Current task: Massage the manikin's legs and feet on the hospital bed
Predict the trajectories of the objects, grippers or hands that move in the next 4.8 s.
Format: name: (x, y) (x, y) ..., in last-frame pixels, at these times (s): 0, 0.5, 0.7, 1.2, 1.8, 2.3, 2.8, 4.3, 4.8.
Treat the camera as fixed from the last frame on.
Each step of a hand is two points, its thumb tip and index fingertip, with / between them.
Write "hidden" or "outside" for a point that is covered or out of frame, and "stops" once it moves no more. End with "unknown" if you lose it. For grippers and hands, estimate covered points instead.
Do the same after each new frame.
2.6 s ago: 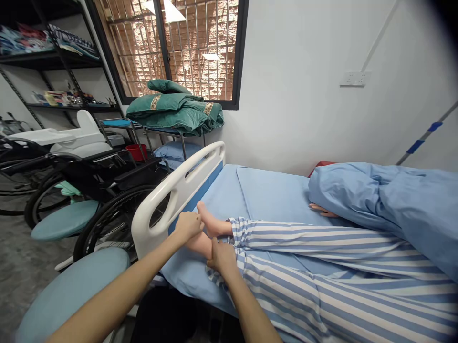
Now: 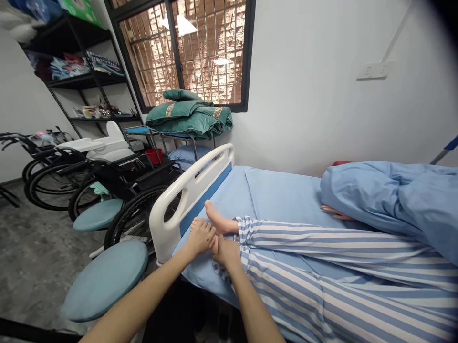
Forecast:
left hand: (213, 234)/(210, 232) (204, 217)/(199, 218) (208, 219)/(202, 220) (206, 214)/(200, 219) (197, 217)/(197, 224) (196, 220)/(194, 223) (198, 217)/(195, 219) (207, 226)/(207, 229) (197, 229)/(198, 229)
right hand: (217, 257)/(220, 241) (218, 258)/(222, 238) (218, 256)/(221, 240) (217, 256)/(221, 241) (216, 258)/(220, 243) (217, 257)/(220, 245) (212, 243)/(214, 237) (219, 235)/(220, 231) (221, 236)/(221, 230)

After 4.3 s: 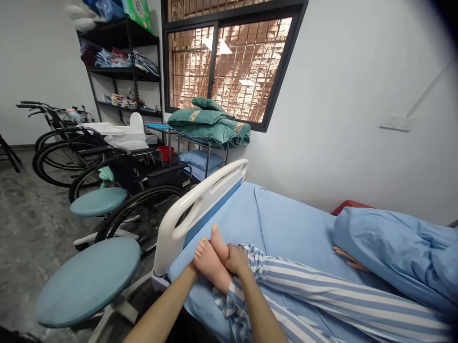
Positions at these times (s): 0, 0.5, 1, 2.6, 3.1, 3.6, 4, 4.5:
left hand: (217, 244)/(215, 246) (208, 245)/(206, 245) (206, 243)/(207, 244) stops
right hand: (227, 257)/(228, 252) (229, 258)/(229, 251) (229, 259)/(229, 251) (226, 258)/(228, 252) (224, 260)/(227, 252) (212, 283)/(217, 256) (211, 288)/(220, 264) (212, 292)/(219, 269)

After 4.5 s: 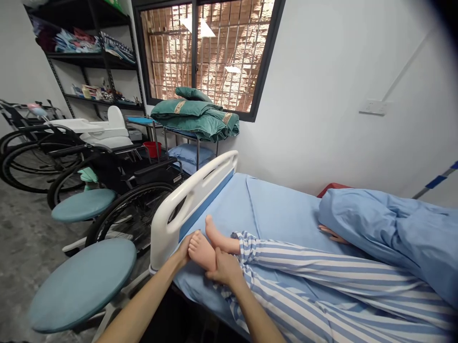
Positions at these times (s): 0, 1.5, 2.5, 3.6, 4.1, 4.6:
manikin's right leg in striped pajamas: (304, 259) (304, 259) (301, 261) (301, 200) (311, 212) (272, 248)
right hand: (210, 277)/(216, 256) (275, 270)/(275, 255) (229, 241)/(228, 232) (366, 163)/(351, 143) (308, 184)/(305, 170) (233, 243)/(238, 230)

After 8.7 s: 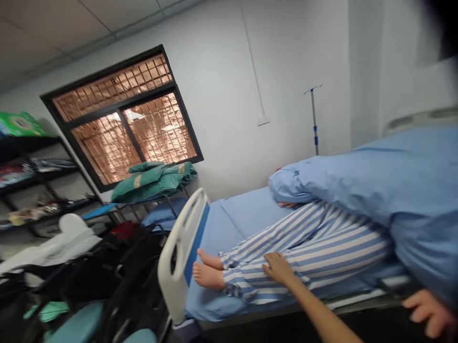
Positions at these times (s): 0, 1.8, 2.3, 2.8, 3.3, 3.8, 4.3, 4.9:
right hand: (264, 264)/(262, 258) (264, 264)/(261, 259) (248, 242)/(250, 251) (228, 238)/(230, 247) (231, 234)/(231, 244) (239, 230)/(240, 239) (239, 226)/(240, 235) (247, 226)/(247, 235)

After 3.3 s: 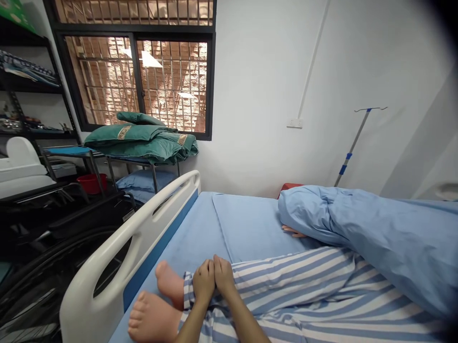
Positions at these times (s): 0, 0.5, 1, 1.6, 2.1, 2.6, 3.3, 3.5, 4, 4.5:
left hand: (211, 262)/(214, 268) (216, 260)/(218, 270) (227, 265)/(225, 258) (236, 248)/(236, 257) (240, 258)/(238, 260) (248, 252)/(246, 252) (257, 243)/(256, 253) (257, 247)/(256, 255) (257, 244)/(258, 258) unknown
right hand: (216, 255)/(211, 269) (229, 253)/(226, 265) (232, 247)/(229, 260) (243, 251)/(239, 263) (249, 247)/(245, 258) (255, 246)/(247, 257) (263, 246)/(254, 256) (262, 244)/(254, 255) (264, 249)/(262, 258) (272, 241)/(267, 251)

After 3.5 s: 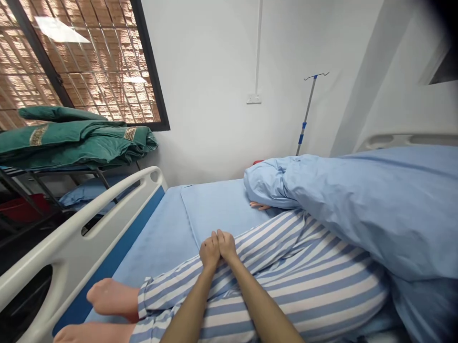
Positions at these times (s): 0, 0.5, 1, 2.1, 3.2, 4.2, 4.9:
right hand: (218, 228)/(214, 239) (222, 231)/(223, 240) (227, 222)/(225, 232) (249, 216)/(246, 225) (255, 216)/(252, 224) (274, 207)/(265, 214) (279, 205)/(272, 212)

